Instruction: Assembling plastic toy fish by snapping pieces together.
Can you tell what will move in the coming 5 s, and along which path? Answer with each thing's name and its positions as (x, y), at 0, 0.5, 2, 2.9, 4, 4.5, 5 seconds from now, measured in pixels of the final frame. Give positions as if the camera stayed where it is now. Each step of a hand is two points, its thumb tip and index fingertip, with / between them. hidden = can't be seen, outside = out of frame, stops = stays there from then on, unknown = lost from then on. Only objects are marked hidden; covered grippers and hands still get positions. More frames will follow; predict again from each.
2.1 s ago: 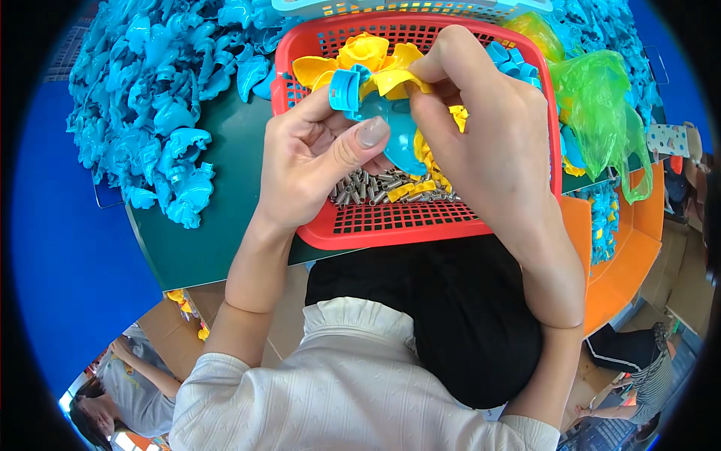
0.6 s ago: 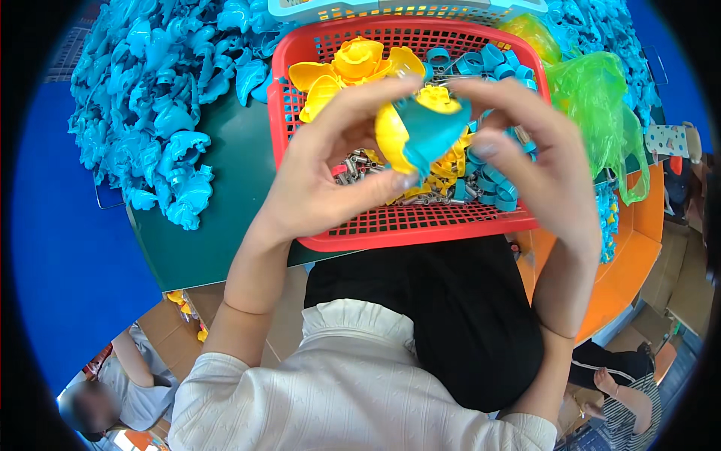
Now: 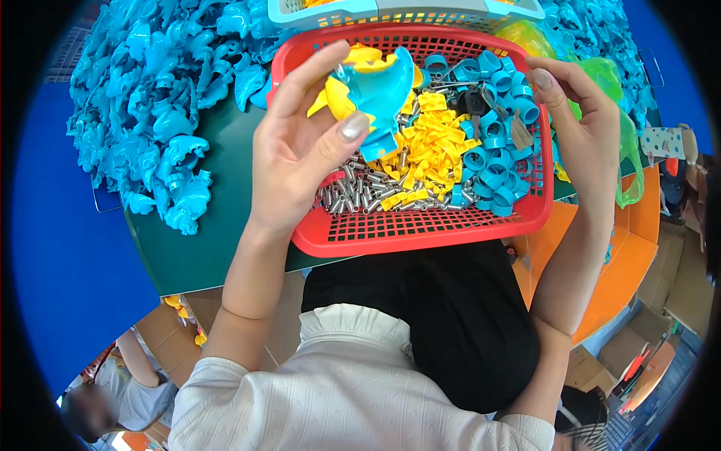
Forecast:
blue toy body half with fin and pin: (379, 99) (386, 107) (392, 119) (397, 121) (400, 102) (405, 150) (411, 117)
yellow belly piece: (337, 99) (345, 114) (378, 138) (382, 145) hidden hidden hidden
blue toy body half: hidden hidden (428, 111) (427, 124) (429, 114) (439, 147) (426, 136)
left hand: (366, 126)/(343, 51) (378, 149)/(354, 58) (398, 173)/(378, 70) (392, 165)/(392, 93) (404, 177)/(422, 133) (403, 189)/(410, 120) (421, 187)/(409, 90)
right hand: (538, 75)/(530, 60) (586, 55)/(590, 47) (434, 161)/(451, 73) (425, 177)/(440, 75) (428, 182)/(434, 80) (430, 194)/(437, 95) (399, 172)/(443, 90)

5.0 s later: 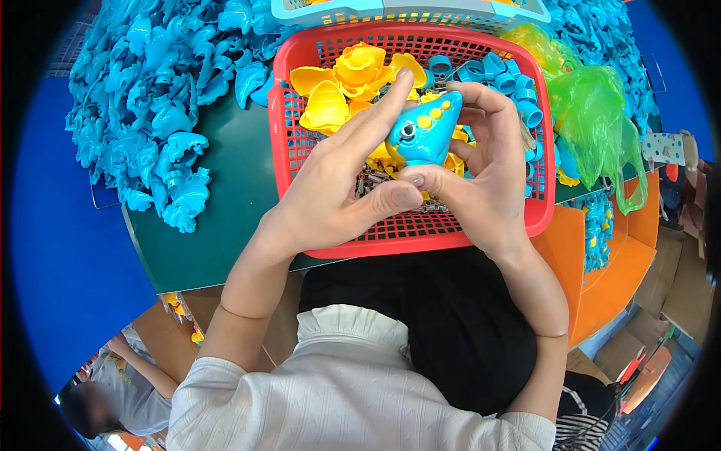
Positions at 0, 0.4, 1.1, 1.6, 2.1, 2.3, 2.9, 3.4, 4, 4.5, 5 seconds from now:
blue toy body half with fin and pin: (417, 117) (408, 125) (409, 118) (395, 174) (391, 138) (381, 127) (403, 110) (421, 135) (423, 132) (414, 107) (393, 120)
yellow belly piece: hidden hidden hidden hidden hidden (387, 164) (372, 120) (388, 136) (389, 132) (391, 124) (394, 148)
blue toy body half: (431, 138) (415, 150) (407, 154) (398, 141) (369, 160) (358, 167) (339, 121) (362, 159) (362, 157) (362, 136) (378, 172)
left hand: (425, 190)/(415, 90) (414, 169)/(397, 88) (404, 194)/(399, 104) (406, 213)/(406, 109) (400, 177)/(388, 96) (360, 123)/(362, 75) (370, 135)/(345, 65) (410, 209)/(376, 86) (412, 220)/(378, 81) (400, 184)/(344, 49) (407, 199)/(398, 109)
right hand: (402, 174)/(450, 91) (403, 178)/(412, 105) (419, 179)/(449, 93) (434, 199)/(453, 142) (438, 173)/(444, 119) (428, 160)/(431, 112) (411, 180)/(425, 117) (432, 175)/(427, 102) (425, 183)/(428, 116) (419, 193)/(434, 100) (423, 182)/(428, 120)

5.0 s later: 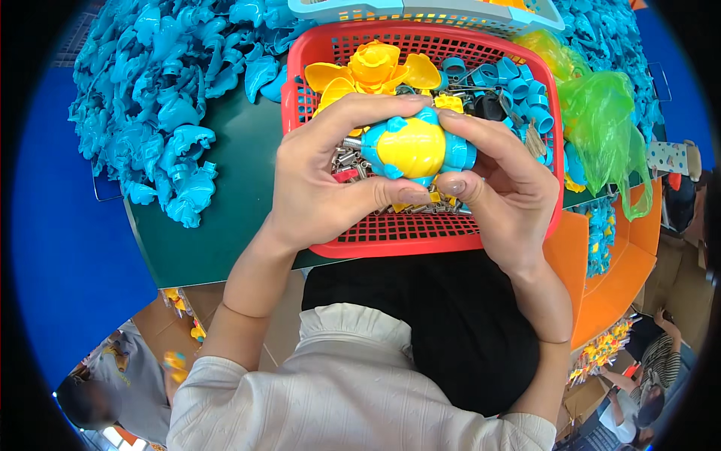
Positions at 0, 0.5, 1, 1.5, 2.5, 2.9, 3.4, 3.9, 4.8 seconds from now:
blue toy body half with fin and pin: (411, 120) (402, 94) hidden hidden (375, 75) (405, 95) (435, 125) (451, 135) hidden
yellow belly piece: (411, 148) (395, 122) (327, 73) (340, 86) (363, 96) (399, 126) (468, 103) (482, 114) hidden
blue toy body half: (394, 171) (386, 149) (350, 107) (358, 113) (381, 123) (389, 154) (419, 123) (442, 100) hidden
blue plastic ring: hidden hidden hidden hidden (424, 92) (460, 122) hidden hidden hidden
left hand: (423, 200)/(418, 108) (414, 171)/(389, 78) (315, 103)/(327, 48) (357, 118)/(341, 51) (393, 141)/(371, 69) (422, 179)/(396, 71) (430, 175)/(396, 71) (408, 153)/(392, 137) (193, 148)/(187, 123)
right hand: (439, 183)/(446, 121) (488, 142)/(488, 109) (443, 104)/(450, 98) (434, 99)/(429, 78) (415, 128)/(431, 68) (499, 102)/(461, 57) (489, 87)/(419, 105) (485, 99)/(427, 114) (643, 263)/(647, 235)

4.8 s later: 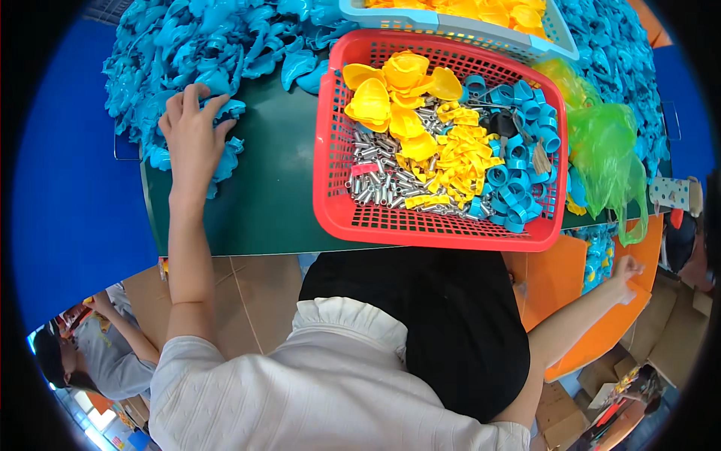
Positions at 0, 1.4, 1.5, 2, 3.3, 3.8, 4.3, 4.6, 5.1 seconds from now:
blue toy body half: (220, 109) (429, 140) (444, 148) (460, 120) (402, 69) (430, 145) (396, 123) (378, 129) (387, 98)
small metal pin: hidden hidden hidden hidden hidden (484, 148) (447, 146) (433, 142) (437, 79)
left hand: (222, 122)/(221, 98) (416, 130)/(412, 73) (441, 137)/(421, 80) (451, 185)/(443, 68) (393, 86)/(389, 51) (441, 171)/(444, 116) (425, 137)/(424, 103) (422, 137)/(409, 110) (409, 111)/(408, 62)
right hand: (636, 296)/(643, 269) (481, 153)/(483, 121) (466, 142)/(472, 112) (471, 124)/(475, 110) (420, 182)/(409, 167) (488, 156)/(494, 138) (443, 158)/(462, 143) (435, 151)/(447, 138) (435, 200)/(432, 185)

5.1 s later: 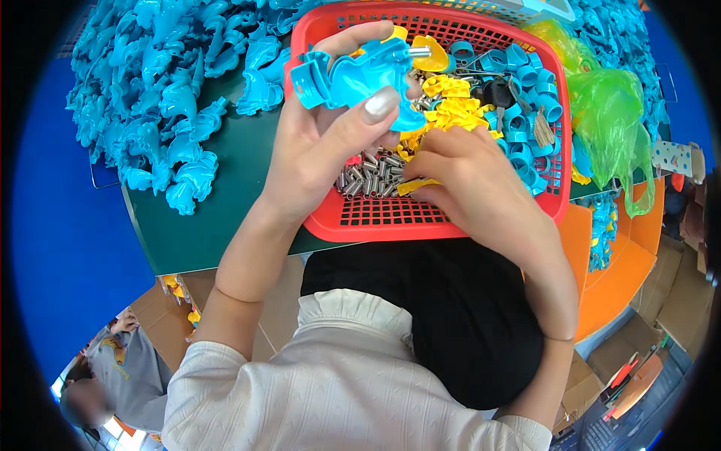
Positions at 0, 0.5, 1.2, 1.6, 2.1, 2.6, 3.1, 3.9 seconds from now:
blue toy body half: (360, 81) (394, 120) (409, 141) (383, 89) (402, 88) (410, 94) (408, 99) (435, 142)
small metal pin: (419, 52) (409, 58) (444, 84) (438, 48) (457, 72) (463, 77) (462, 80) (482, 144)
small yellow fin strip: (417, 185) (487, 100) (443, 123) (432, 92) (440, 106) (449, 112) (446, 117) (460, 169)
yellow belly piece: hidden hidden hidden hidden hidden hidden outside (502, 96)
left hand: (388, 96)/(382, 35) (432, 160)/(388, 58) (436, 207)/(405, 85) (412, 124)/(382, 33) (408, 108)/(390, 46) (406, 110)/(399, 56) (416, 125)/(407, 67) (436, 172)/(435, 106)
right hand: (430, 185)/(425, 169) (485, 132)/(482, 108) (445, 145)/(454, 117) (502, 110)/(487, 88) (530, 60)/(534, 50) outside outside (506, 99)/(505, 58)

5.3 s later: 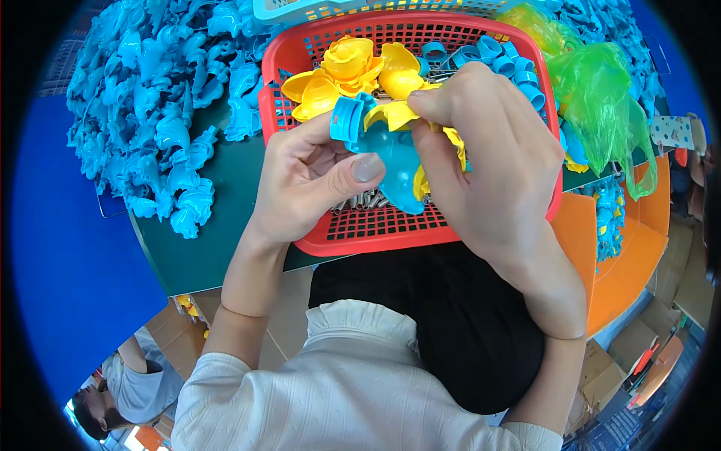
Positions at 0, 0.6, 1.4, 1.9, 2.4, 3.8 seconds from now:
blue toy body half: (389, 152) (383, 152) (383, 147) (398, 140) (394, 128) (409, 154)
small metal pin: hidden hidden hidden (415, 88) (363, 83) (388, 119)
small yellow fin strip: (420, 183) (411, 183) (418, 175) (425, 115) (404, 101) (418, 134)
yellow belly piece: (397, 114) (389, 111) (387, 111) (374, 125) (349, 129) (374, 160)
left hand: (372, 172)/(378, 111) (361, 159)/(374, 113) (376, 163)/(378, 107) (388, 184)/(368, 74) (379, 170)/(357, 94) (400, 196)/(376, 128)
right hand: (435, 123)/(430, 102) (430, 119)/(426, 100) (426, 121)/(412, 98) (427, 140)/(428, 110) (578, 13)/(581, 11) outside

